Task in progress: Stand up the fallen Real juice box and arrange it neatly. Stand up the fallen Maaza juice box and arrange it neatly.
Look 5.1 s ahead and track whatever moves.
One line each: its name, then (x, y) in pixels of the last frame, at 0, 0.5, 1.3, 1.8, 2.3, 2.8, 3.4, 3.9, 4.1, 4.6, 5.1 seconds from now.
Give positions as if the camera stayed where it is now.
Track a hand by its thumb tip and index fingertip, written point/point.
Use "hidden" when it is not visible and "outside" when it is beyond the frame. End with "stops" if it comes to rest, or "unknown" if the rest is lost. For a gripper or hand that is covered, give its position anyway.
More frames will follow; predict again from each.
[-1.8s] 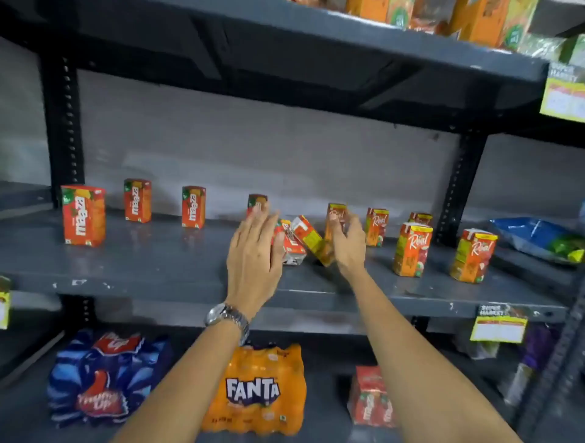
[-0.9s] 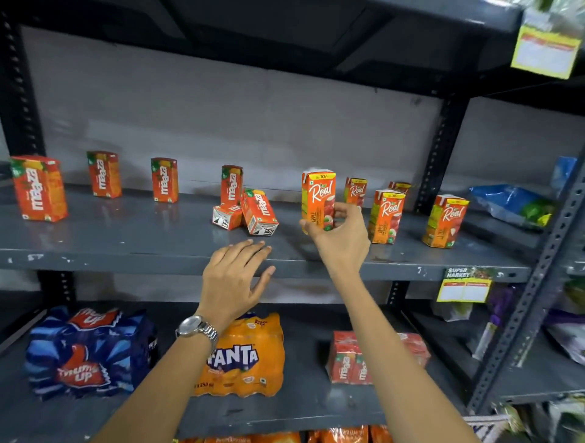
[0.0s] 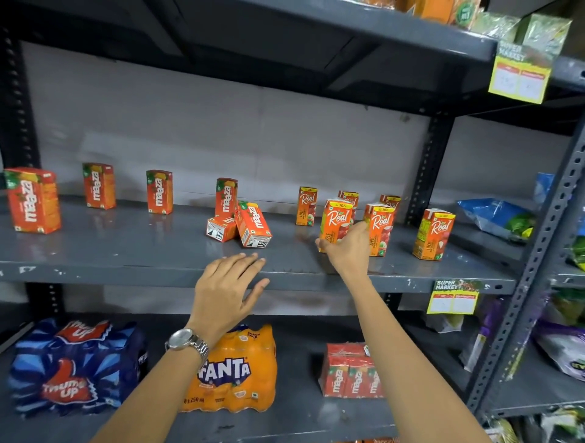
red-orange Maaza juice box: (252, 225) (252, 225) (258, 208) (229, 191) (129, 198) (127, 206) (132, 207) stops
red-orange Maaza juice box: (221, 228) (221, 228) (221, 228) (221, 228) (221, 228) (221, 228) (223, 224) (243, 211) (262, 212) (266, 212) (260, 214)
left hand: (264, 279)/(257, 260) (241, 269)/(235, 253) (207, 273)/(202, 257) (175, 267)/(172, 249) (90, 260)/(89, 247) (95, 259)/(97, 251) (215, 266)/(210, 258) stops
right hand: (317, 238)/(353, 224) (300, 227)/(321, 216) (271, 221)/(270, 214) (239, 208)/(244, 196) (143, 214)/(153, 204) (144, 221)/(157, 203) (234, 218)/(240, 223) (260, 200)/(266, 192) (281, 194)/(285, 187) (285, 192)/(287, 184) (279, 195)/(281, 185)

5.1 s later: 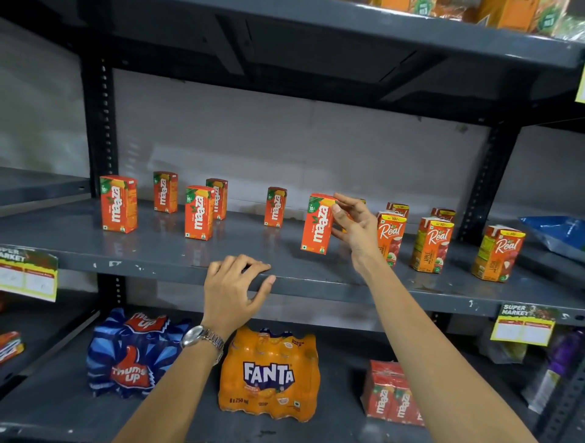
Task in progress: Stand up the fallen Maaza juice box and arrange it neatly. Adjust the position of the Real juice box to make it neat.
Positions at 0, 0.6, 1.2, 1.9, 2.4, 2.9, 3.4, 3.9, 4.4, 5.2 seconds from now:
orange Real juice box: (389, 238) (389, 238) (389, 238) (389, 238) (389, 238) (389, 238) (389, 238) (389, 238) (383, 240) (365, 237)
red-orange Maaza juice box: (318, 224) (283, 215) (267, 219) stops
left hand: (272, 274)/(266, 267) (236, 268)/(231, 257) (229, 272)/(224, 260) (206, 240)/(173, 200) (202, 234)/(196, 207) (203, 233)/(197, 207) (202, 233)/(197, 208) (261, 202)/(255, 166) (367, 248)/(364, 231) (351, 251)/(348, 239)
right hand: (334, 206)/(336, 196) (298, 199)/(300, 194) (280, 206)/(291, 195) (270, 245)/(279, 226) (269, 239)/(276, 228) (267, 241)/(275, 229) (266, 240)/(275, 229) (355, 226)/(360, 208) (392, 255)/(391, 244) (376, 253)/(375, 250)

